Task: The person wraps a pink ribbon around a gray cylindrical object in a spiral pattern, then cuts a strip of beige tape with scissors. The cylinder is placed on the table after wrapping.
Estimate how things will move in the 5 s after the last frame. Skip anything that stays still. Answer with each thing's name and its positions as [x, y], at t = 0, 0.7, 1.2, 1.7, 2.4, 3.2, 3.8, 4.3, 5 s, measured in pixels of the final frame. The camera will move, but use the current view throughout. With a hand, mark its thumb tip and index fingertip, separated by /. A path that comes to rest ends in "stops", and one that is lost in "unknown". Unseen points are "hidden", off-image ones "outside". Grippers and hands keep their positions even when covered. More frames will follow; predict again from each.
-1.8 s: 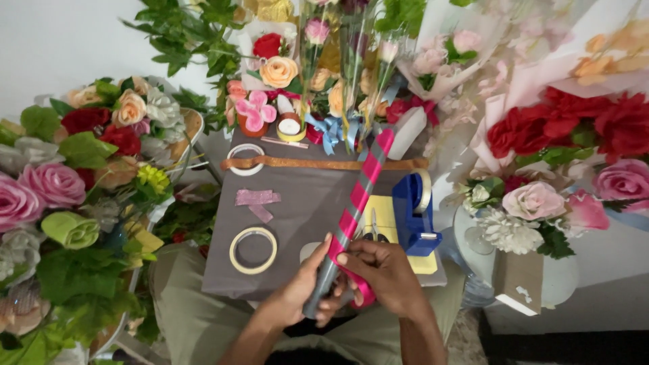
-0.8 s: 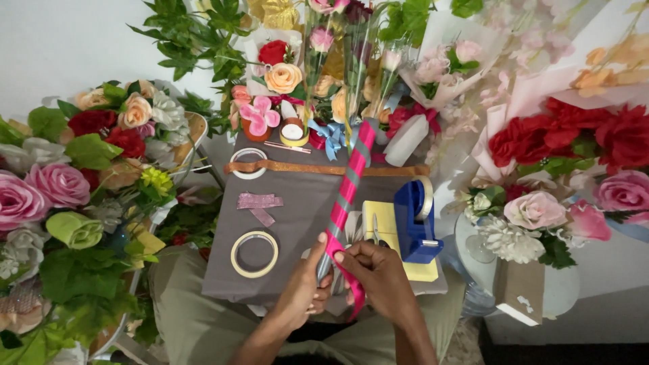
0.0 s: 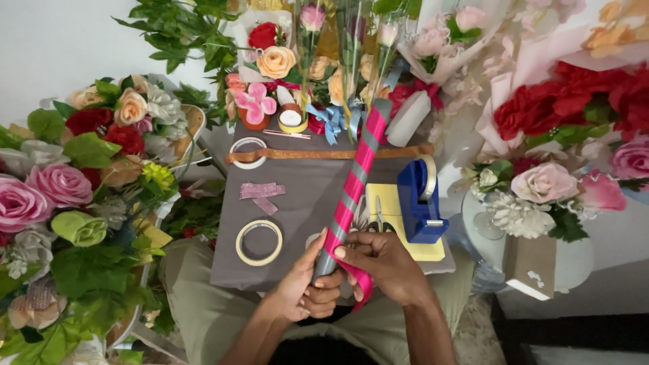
gray cylindrical tube: [353, 191] [359, 190] [346, 177] [345, 179] [359, 188] [347, 181] [341, 178] [354, 186] [348, 182]
pink satin ribbon: [350, 201] [357, 196] [346, 181] [344, 183] [359, 188] [346, 184] [341, 180] [353, 189] [346, 188]
left hand: [321, 233]/[316, 284] [331, 228]/[346, 273] [322, 222]/[327, 266] [321, 221]/[326, 271] [333, 221]/[350, 271] [323, 228]/[342, 267] [317, 219]/[323, 266] [328, 230]/[325, 280] [322, 228]/[340, 274]
right hand: [336, 252]/[329, 252] [342, 242]/[341, 251] [335, 243]/[336, 251] [337, 243]/[341, 258] [342, 242]/[336, 241] [336, 246]/[333, 239] [335, 243]/[340, 259] [338, 255]/[331, 261] [332, 249]/[329, 256]

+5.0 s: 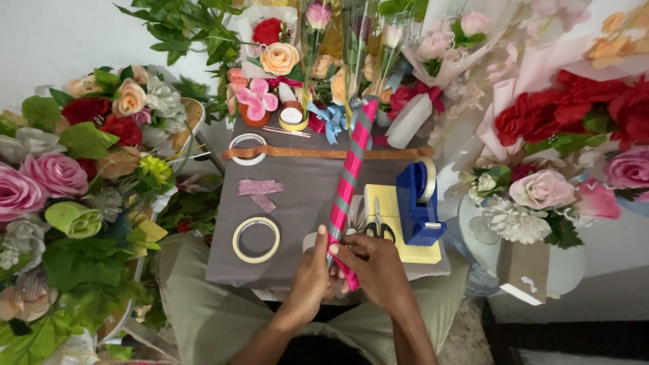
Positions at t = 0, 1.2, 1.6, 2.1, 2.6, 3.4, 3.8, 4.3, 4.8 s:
gray cylindrical tube: [349, 181] [359, 180] [350, 182] [337, 170] [346, 177] [330, 194] [302, 189] [295, 190] [293, 200]
pink satin ribbon: [347, 188] [356, 189] [348, 189] [335, 179] [345, 182] [330, 190] [301, 187] [294, 188] [291, 197]
left hand: [321, 227]/[338, 274] [326, 225]/[346, 259] [323, 228]/[346, 268] [312, 220]/[337, 267] [314, 223]/[325, 274] [344, 258]/[347, 251] [333, 246]/[336, 245] [333, 251]/[337, 245] [335, 255]/[340, 251]
right hand: [331, 248]/[328, 255] [339, 253]/[332, 250] [331, 248]/[331, 255] [330, 248]/[334, 255] [333, 254]/[327, 251] [340, 263]/[340, 268] [363, 249]/[352, 246] [348, 251]/[349, 259] [350, 255]/[355, 259]

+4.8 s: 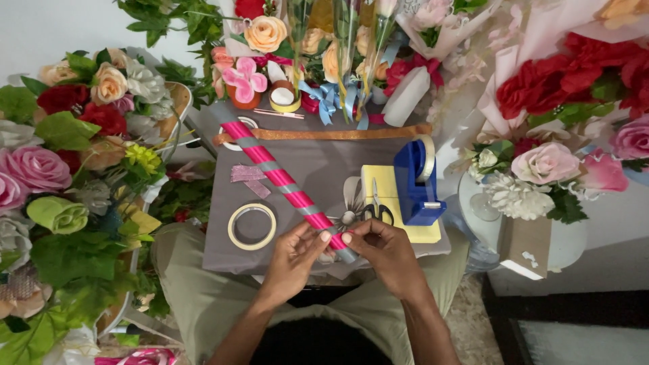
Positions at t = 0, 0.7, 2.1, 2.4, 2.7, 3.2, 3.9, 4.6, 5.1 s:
gray cylindrical tube: [284, 184] [280, 208] [276, 233] [278, 235] [277, 234] [266, 230] [266, 231] [271, 229] [272, 232]
pink satin ribbon: [282, 180] [281, 208] [276, 235] [280, 236] [280, 236] [269, 233] [271, 233] [276, 231] [277, 234]
left hand: [330, 238]/[335, 234] [338, 255]/[336, 245] [344, 271]/[336, 261] [347, 272]/[339, 263] [348, 271]/[340, 262] [348, 267]/[337, 258] stops
right hand: [346, 238]/[351, 242] [343, 255]/[354, 258] [401, 249]/[398, 248] [403, 240]/[400, 245] [402, 239]/[402, 247] [367, 271]/[367, 274] [356, 271]/[358, 273] stops

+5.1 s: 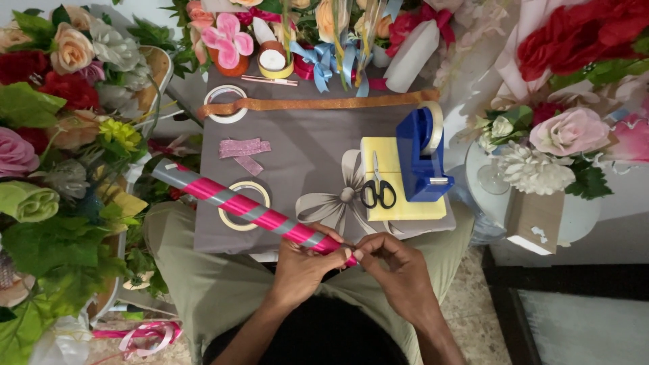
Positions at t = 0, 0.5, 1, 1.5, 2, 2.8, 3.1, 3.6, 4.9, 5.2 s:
gray cylindrical tube: [262, 217] [256, 225] [257, 227] [270, 229] [308, 191] [312, 175] [321, 169] stops
pink satin ribbon: [267, 219] [264, 228] [261, 229] [270, 229] [308, 191] [312, 173] [321, 169] stops
beige tape roll: [244, 206] [244, 206] [244, 206] [244, 206] [244, 206] [245, 204] [245, 203] [278, 239] [342, 281] [343, 281]
left hand: [352, 250]/[341, 242] [354, 261]/[344, 251] [351, 276]/[341, 263] [346, 277]/[333, 265] [331, 243]/[333, 230] [269, 220]/[229, 187] [265, 224]/[233, 183] [287, 268]/[276, 212] [321, 301]/[341, 256] [330, 304]/[345, 256]
right hand: [357, 255]/[360, 258] [355, 263]/[361, 258] [351, 273]/[357, 276] [344, 277]/[351, 283] [332, 268]/[330, 264] [309, 242]/[332, 236] [334, 232]/[352, 222] [393, 225]/[396, 230] [451, 200]/[447, 209] [449, 203]/[446, 207]

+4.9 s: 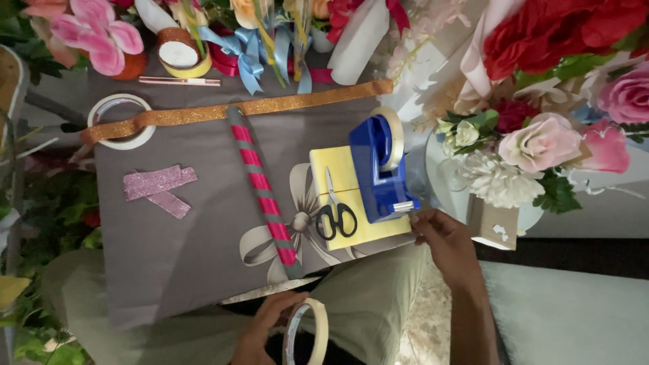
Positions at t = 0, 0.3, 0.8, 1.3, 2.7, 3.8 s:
beige tape roll: [306, 337] [307, 337] [296, 341] [253, 360] [292, 359] outside
black-handled scissors: [334, 207] [334, 207] [334, 207] [334, 208] [364, 341] [415, 308]
left hand: outside/[302, 296] outside/[306, 296] outside/[298, 294] outside/[269, 302] outside/[306, 313] [367, 343]/[370, 335]
right hand: [416, 218]/[412, 227] [413, 219]/[410, 223] [413, 247]/[409, 249] [335, 225]/[354, 227] [325, 345]/[328, 333] [383, 308]/[388, 313]

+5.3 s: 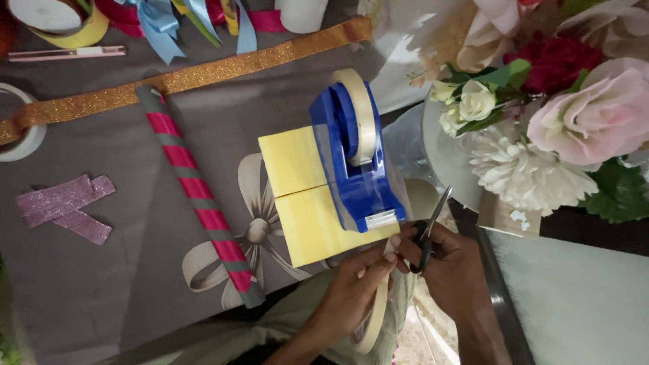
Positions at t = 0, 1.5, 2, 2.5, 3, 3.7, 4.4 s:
beige tape roll: [371, 312] [375, 308] [374, 308] [373, 309] [364, 325] [370, 312] [367, 313]
black-handled scissors: [427, 236] [451, 277] [453, 273] [450, 269] [449, 272] [430, 242] [410, 236]
right hand: [395, 239]/[398, 239] [434, 297]/[457, 296] [437, 294]/[476, 279] [434, 291]/[477, 273] [439, 300]/[477, 285] [411, 243]/[432, 251] [390, 244]/[411, 250]

